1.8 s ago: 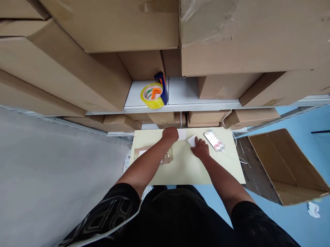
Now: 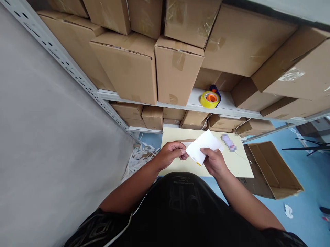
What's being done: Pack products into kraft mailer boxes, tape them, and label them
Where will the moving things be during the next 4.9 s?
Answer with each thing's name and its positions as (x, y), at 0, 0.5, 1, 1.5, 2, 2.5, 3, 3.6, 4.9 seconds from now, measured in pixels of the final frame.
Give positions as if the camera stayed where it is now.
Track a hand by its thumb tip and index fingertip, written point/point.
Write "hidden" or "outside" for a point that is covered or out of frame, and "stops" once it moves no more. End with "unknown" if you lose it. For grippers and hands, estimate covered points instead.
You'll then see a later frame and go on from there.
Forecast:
white shipping label: (203, 147) (204, 143) (205, 144) (205, 145) (205, 144) (205, 143) (204, 143) (203, 143) (185, 151)
right hand: (201, 149)/(200, 143) (202, 144)/(200, 142) (203, 145)/(202, 143) (203, 147)/(202, 146) (202, 146)/(202, 146) (202, 144)/(201, 145) (201, 144)/(200, 146) (201, 144)/(201, 147) (187, 148)/(186, 152)

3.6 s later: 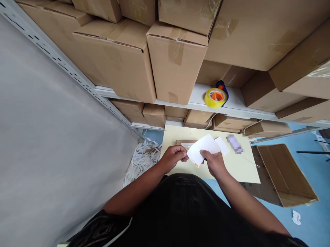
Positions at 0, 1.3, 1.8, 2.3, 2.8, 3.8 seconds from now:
white shipping label: (203, 150) (182, 157) (182, 154) (187, 149) (189, 151) (191, 149)
left hand: (187, 154)/(186, 156) (179, 158)/(179, 160) (149, 168)/(150, 169) (126, 168)/(127, 168) (182, 158)/(182, 158) (182, 148)/(180, 150)
right hand: (201, 150)/(201, 152) (184, 154)/(183, 158) (192, 143)/(192, 144) (194, 145)/(195, 147) (194, 154)/(191, 155) (199, 148)/(201, 149)

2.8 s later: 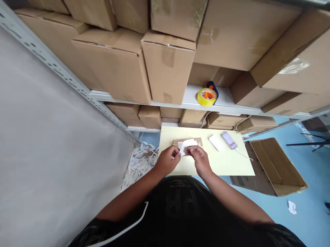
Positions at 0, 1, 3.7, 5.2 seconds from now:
kraft mailer box: (188, 145) (188, 145) (312, 156) hidden
white shipping label: (186, 147) (188, 147) (315, 154) hidden
left hand: (180, 154)/(180, 154) (180, 146)/(178, 149) (316, 144)/(305, 138) (247, 171)/(241, 170)
right hand: (191, 149)/(188, 151) (196, 146)/(198, 146) (326, 171)/(324, 171) (265, 153)/(259, 152)

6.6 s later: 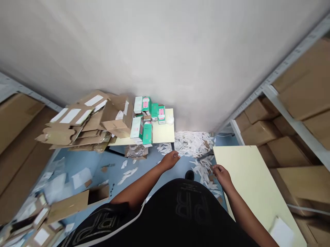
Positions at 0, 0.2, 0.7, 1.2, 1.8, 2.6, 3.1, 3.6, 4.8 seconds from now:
green product box: (147, 134) (147, 134) (148, 133) (152, 134) (179, 121) (234, 168) (273, 196) (290, 186) (314, 194)
pink bottle: hidden hidden hidden hidden hidden hidden hidden (255, 154) (281, 179)
left hand: (179, 157)/(179, 155) (169, 147)/(166, 145) (153, 143)/(144, 140) (152, 144)/(148, 142) (173, 133)/(174, 129) (236, 142)/(237, 143) (261, 161)/(258, 166) (249, 153)/(259, 161) (272, 185)/(274, 183)
right hand: (214, 167)/(212, 167) (202, 149)/(201, 151) (178, 141)/(179, 142) (170, 135)/(171, 137) (181, 119)/(182, 116) (240, 162)/(228, 157) (287, 181)/(272, 180) (302, 183)/(288, 181) (287, 177)/(288, 177)

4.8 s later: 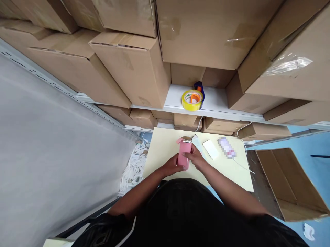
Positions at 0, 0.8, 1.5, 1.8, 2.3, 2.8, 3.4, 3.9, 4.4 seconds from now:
green product box: (197, 144) (197, 144) (197, 144) (197, 144) (197, 144) (197, 144) (199, 149) (197, 145) (190, 148)
pink bottle: (184, 154) (180, 155) (181, 155) (182, 155) (175, 159) (192, 166) (220, 174) (229, 157) (203, 146)
left hand: (187, 169)/(187, 155) (171, 157)/(181, 158) (174, 162)/(180, 158) (175, 164)/(179, 158) (171, 169)/(179, 160) (186, 166)/(193, 166) (193, 134)/(190, 139) (189, 144)/(191, 147) (187, 149)/(188, 152)
right hand: (182, 153)/(183, 145) (182, 149)/(182, 145) (185, 149)/(183, 142) (185, 149)/(186, 143) (197, 145)/(186, 145) (202, 154)/(202, 146) (226, 164)/(228, 160) (245, 150)/(243, 144) (207, 146)/(216, 137)

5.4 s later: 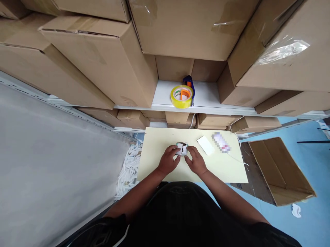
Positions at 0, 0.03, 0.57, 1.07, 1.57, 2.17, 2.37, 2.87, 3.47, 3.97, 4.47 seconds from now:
green product box: (181, 150) (181, 150) (181, 149) (170, 145) (154, 133) stops
tape dispenser with yellow tape: (183, 95) (183, 95) (183, 95) (183, 95) (183, 95) (183, 95) (183, 95) (184, 97) (192, 163) (197, 161) (198, 168)
left hand: (179, 156)/(181, 150) (178, 156)/(181, 150) (181, 162)/(173, 146) (169, 153)/(164, 144) (153, 142)/(150, 133) (146, 165)/(147, 163) (148, 167)/(150, 164) (147, 175)/(148, 172) (148, 178)/(150, 175) (167, 192)/(167, 187) (146, 230)/(145, 221)
right hand: (186, 156)/(185, 147) (185, 156)/(184, 147) (188, 156)/(189, 144) (173, 152)/(172, 142) (156, 140)/(158, 131) (182, 165)/(182, 162) (189, 152)/(189, 150) (185, 100)/(193, 97) (197, 165)/(198, 162) (204, 162)/(205, 156) (192, 170)/(191, 164)

